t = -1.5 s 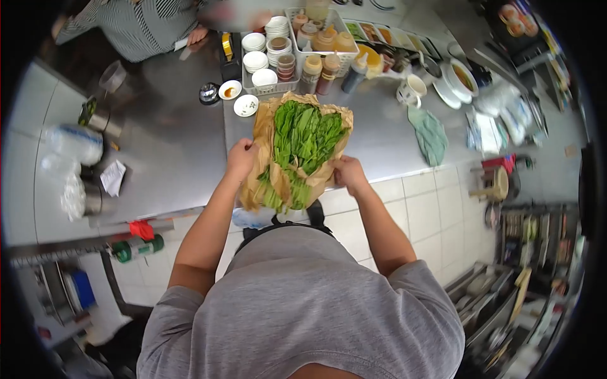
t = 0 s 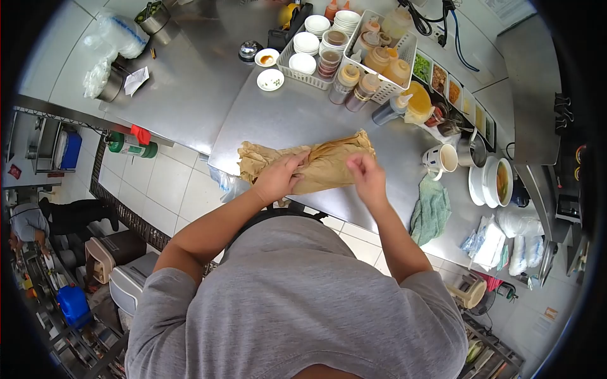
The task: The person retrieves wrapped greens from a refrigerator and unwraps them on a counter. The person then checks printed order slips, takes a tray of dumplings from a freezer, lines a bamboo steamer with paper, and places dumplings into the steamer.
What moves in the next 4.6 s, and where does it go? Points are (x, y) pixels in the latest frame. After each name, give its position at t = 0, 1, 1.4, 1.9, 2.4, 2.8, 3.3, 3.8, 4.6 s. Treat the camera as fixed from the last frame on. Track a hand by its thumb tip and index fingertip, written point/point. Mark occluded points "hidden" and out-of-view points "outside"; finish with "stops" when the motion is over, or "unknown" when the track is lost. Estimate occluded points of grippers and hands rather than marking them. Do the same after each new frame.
leafy greens in crumpled brown paper: (311, 166) (310, 168) (316, 157) (313, 140) (311, 141) (300, 141) (89, 157) (49, 187) (29, 162)
left hand: (304, 180)/(307, 153) (282, 196)/(306, 179) (292, 166)/(286, 165) (289, 136)/(290, 131) (296, 155)/(296, 137) (299, 161)/(289, 139) (97, 183)/(93, 177) (55, 189)/(56, 190) (28, 166)/(29, 167)
right hand: (339, 171)/(342, 165) (320, 217)/(321, 214) (350, 213)/(349, 209) (335, 219)/(329, 210) (313, 213)/(301, 200) (299, 206)/(291, 198) (86, 174)/(98, 143) (42, 189)/(45, 185) (29, 164)/(28, 160)

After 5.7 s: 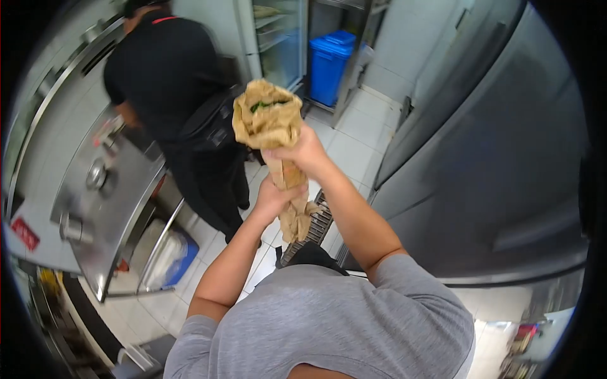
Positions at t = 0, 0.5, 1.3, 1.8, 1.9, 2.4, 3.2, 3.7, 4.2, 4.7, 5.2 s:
leafy greens in crumpled brown paper: (281, 150) (342, 43) (437, 60) (459, 54) (461, 49) (453, 16) (464, 17) stops
long-stemmed greens in smooth brown paper: hidden hidden hidden hidden hidden hidden hidden hidden (486, 31) (486, 36) (457, 15)
glass refrigerator door: hidden (445, 56) (445, 56) (457, 55) (457, 50) (421, 11) (419, 7) (420, 6) (427, 7) (430, 5) (432, 6)
red rubber band: (286, 162) (344, 46) (437, 71) (452, 60) (455, 54) hidden hidden hidden hidden hidden hidden
left hand: (306, 191)/(301, 173) (354, 51)/(352, 50) (432, 27)/(435, 29) (465, 27)/(462, 27) (461, 23)/(457, 22) outside outside outside outside (416, 1)/outside (416, 1)/outside
right hand: (268, 152)/(272, 119) (346, 76)/(344, 71) (422, 74)/(427, 75) (434, 56)/(442, 60) (436, 50)/(445, 55) (448, 24)/(449, 26) (500, 41)/(504, 44) (485, 24)/(487, 25) (480, 27)/(482, 29) (480, 29)/(481, 31) (456, 11)/(461, 11)

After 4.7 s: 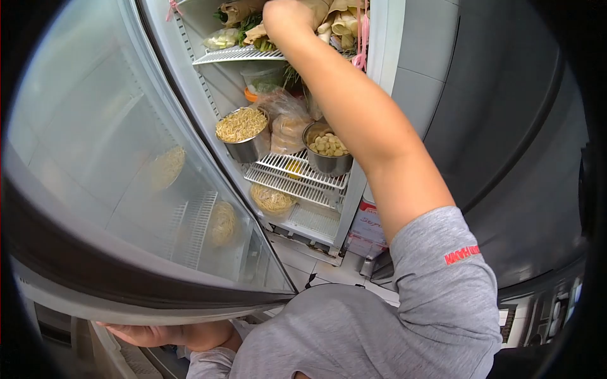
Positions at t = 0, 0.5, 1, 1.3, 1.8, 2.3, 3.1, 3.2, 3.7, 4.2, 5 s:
long-stemmed greens in smooth brown paper: (317, 11) (410, 68) (521, 301) (535, 346) hidden hidden (513, 370) (515, 374) hidden (549, 301) (562, 240)
glass refrigerator door: (123, 180) (135, 177) (494, 245) hidden hidden hidden hidden hidden hidden hidden hidden
blue rubber band: hidden hidden (519, 297) (538, 335) hidden hidden hidden hidden hidden hidden (563, 237)
left hand: (134, 298)/(95, 319) (132, 300)/(93, 294) (482, 304)/(498, 281) (490, 355)/(496, 348) (514, 371)/(526, 361) unknown
right hand: (273, 11)/(274, 13) (485, 80)/(487, 45) (548, 324)/(555, 317) unknown

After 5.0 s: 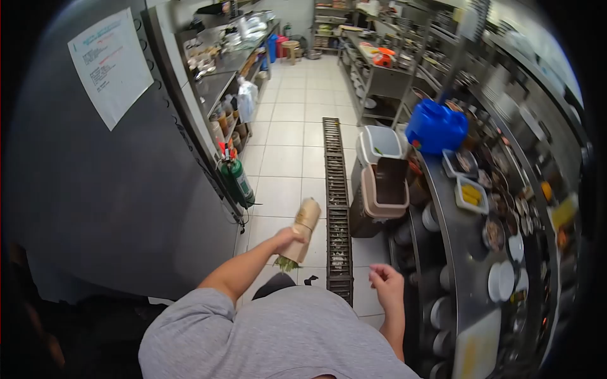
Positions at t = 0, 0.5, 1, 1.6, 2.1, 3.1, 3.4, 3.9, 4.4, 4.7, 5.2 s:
long-stemmed greens in smooth brown paper: (300, 233) (267, 101) (262, 75) (223, 70) (210, 79) (205, 83) (204, 82) (203, 82) (203, 81) stops
blue rubber band: (303, 226) (264, 93) (264, 59) hidden hidden hidden hidden hidden hidden hidden hidden
left hand: (305, 241)/(305, 235) (267, 104)/(273, 105) (260, 77)/(265, 79) (222, 69)/(225, 73) (213, 78)/(202, 81) (197, 85)/(191, 85) (201, 83)/(193, 81) (193, 85)/(188, 87) (192, 83)/(191, 85) (191, 79)/(191, 81) (192, 77)/(192, 78)
right hand: (372, 273)/(371, 268) (273, 99)/(272, 91) (273, 55)/(275, 56) (224, 67)/(225, 72) (213, 77)/(214, 80) (218, 76)/(217, 79) (218, 77)/(217, 79) (219, 76)/(219, 78) (219, 75)/(219, 77) (218, 70)/(219, 69) (210, 78)/(212, 79)

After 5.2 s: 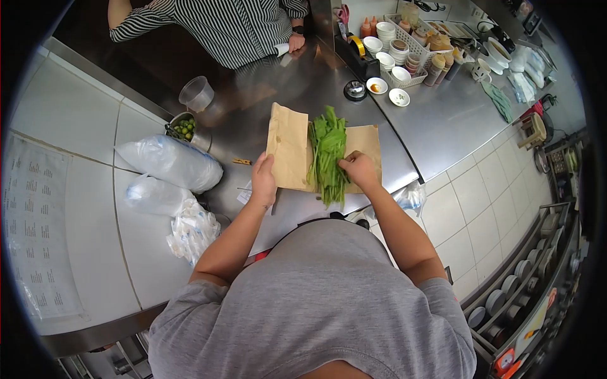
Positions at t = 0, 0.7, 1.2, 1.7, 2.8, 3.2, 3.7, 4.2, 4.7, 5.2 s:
left hand: (271, 155)/(280, 148) (271, 154)/(279, 148) (274, 156)/(282, 151) (289, 161)/(272, 137) (301, 167)/(294, 153) (306, 167)/(297, 151) (309, 164)/(302, 150) (299, 157)/(298, 151) (299, 154)/(294, 141) (295, 161)/(291, 146)
right hand: (339, 163)/(348, 163) (347, 156)/(354, 156) (342, 155)/(351, 155) (327, 156)/(338, 152) (349, 151)/(351, 149) (333, 161)/(339, 161) (337, 161)/(345, 162) (376, 159)/(385, 160) (382, 159)/(386, 160) (317, 169)/(313, 164)

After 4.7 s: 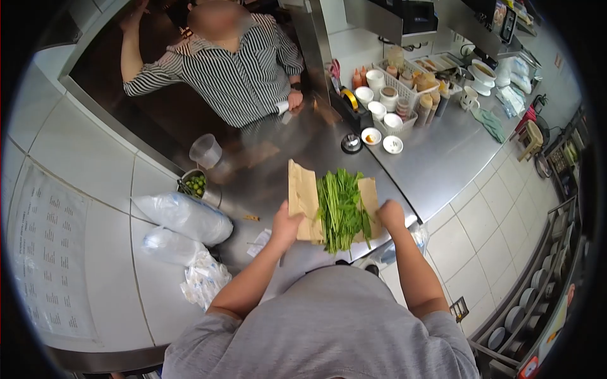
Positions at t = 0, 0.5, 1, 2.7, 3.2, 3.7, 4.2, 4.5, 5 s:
long-stemmed greens in smooth brown paper: (338, 208) (333, 209) (338, 210) (354, 222) (348, 211) (349, 211) (359, 190) (361, 192) (393, 162)
left hand: (301, 211)/(297, 199) (298, 217)/(294, 204) (327, 214)/(328, 207) (362, 238)/(357, 236) (309, 220)/(294, 201) (340, 212)/(327, 206) (353, 190)/(320, 184) (324, 219)/(297, 208) (401, 203)/(398, 195)
right hand: (380, 207)/(384, 207) (318, 224)/(315, 219) (332, 213)/(335, 211) outside (423, 314)/(426, 312) (365, 208)/(364, 208) (361, 193)/(362, 196) (372, 194)/(373, 196) (402, 192)/(394, 192)

